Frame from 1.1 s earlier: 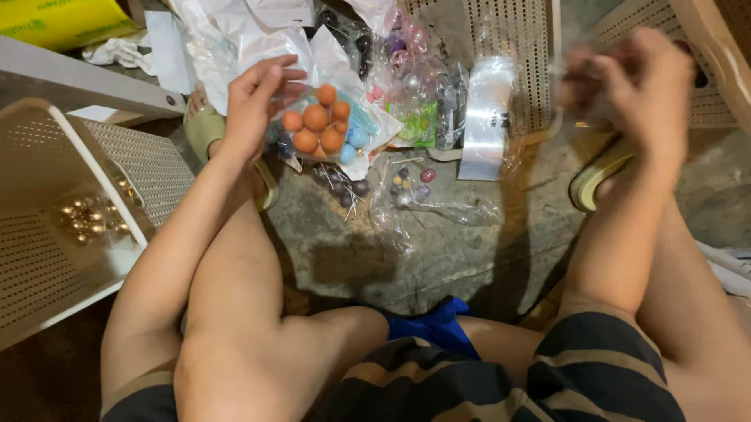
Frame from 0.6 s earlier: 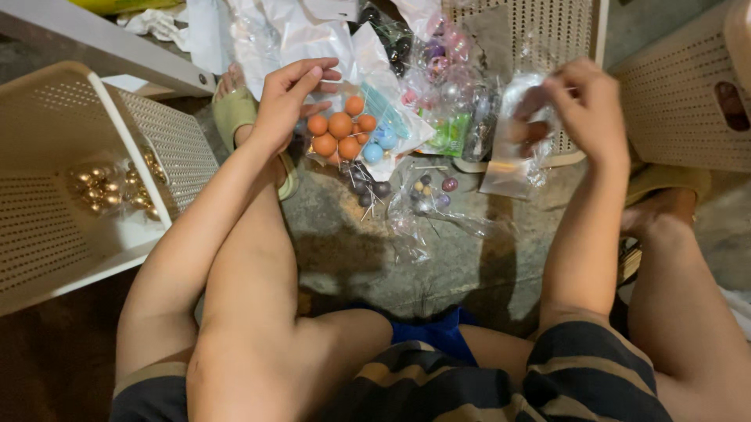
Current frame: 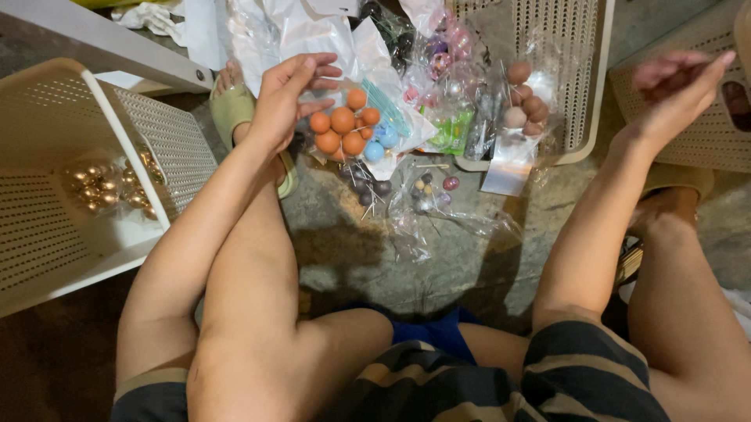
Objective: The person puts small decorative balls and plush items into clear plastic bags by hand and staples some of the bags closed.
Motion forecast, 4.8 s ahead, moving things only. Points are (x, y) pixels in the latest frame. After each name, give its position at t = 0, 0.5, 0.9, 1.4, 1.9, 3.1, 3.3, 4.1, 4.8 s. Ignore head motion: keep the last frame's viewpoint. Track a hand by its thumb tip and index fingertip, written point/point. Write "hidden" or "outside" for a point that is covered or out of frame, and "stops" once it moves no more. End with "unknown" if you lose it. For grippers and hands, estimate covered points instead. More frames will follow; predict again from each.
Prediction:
clear bag of orange balls: (344, 124) (364, 111) (384, 89) (388, 93) (368, 100) (383, 127) (380, 119) (366, 94) (359, 95)
left hand: (310, 62)/(332, 60) (318, 55)/(346, 49) (360, 81)/(330, 10) (373, 84)/(364, 44) (359, 83)/(349, 79) (385, 118)/(391, 110) (377, 105)/(374, 99) (349, 67)/(349, 63) (348, 64)/(344, 59)
right hand: (724, 70)/(669, 73) (385, 137)/(408, 61) (383, 99)/(426, 52) (372, 104)/(436, 61) (419, 78)/(440, 43) (400, 87)/(396, 79) (405, 89)/(393, 81) (411, 83)/(440, 43) (382, 89)/(388, 65)

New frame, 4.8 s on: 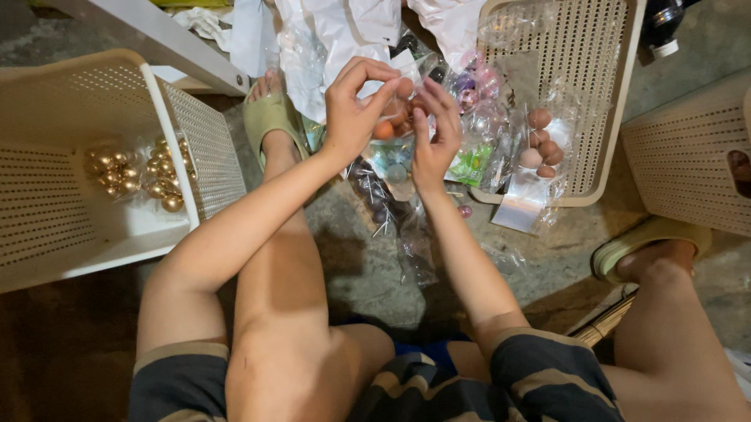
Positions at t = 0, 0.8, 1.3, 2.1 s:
clear bag of orange balls: (397, 114) (402, 121) (403, 134) (404, 149)
left hand: (393, 84)/(390, 80) (406, 111)/(392, 67) (404, 112)/(399, 96) (411, 119)/(428, 101)
right hand: (417, 111)/(426, 90) (430, 103)/(437, 103) (424, 116)/(432, 100) (433, 111)/(451, 89)

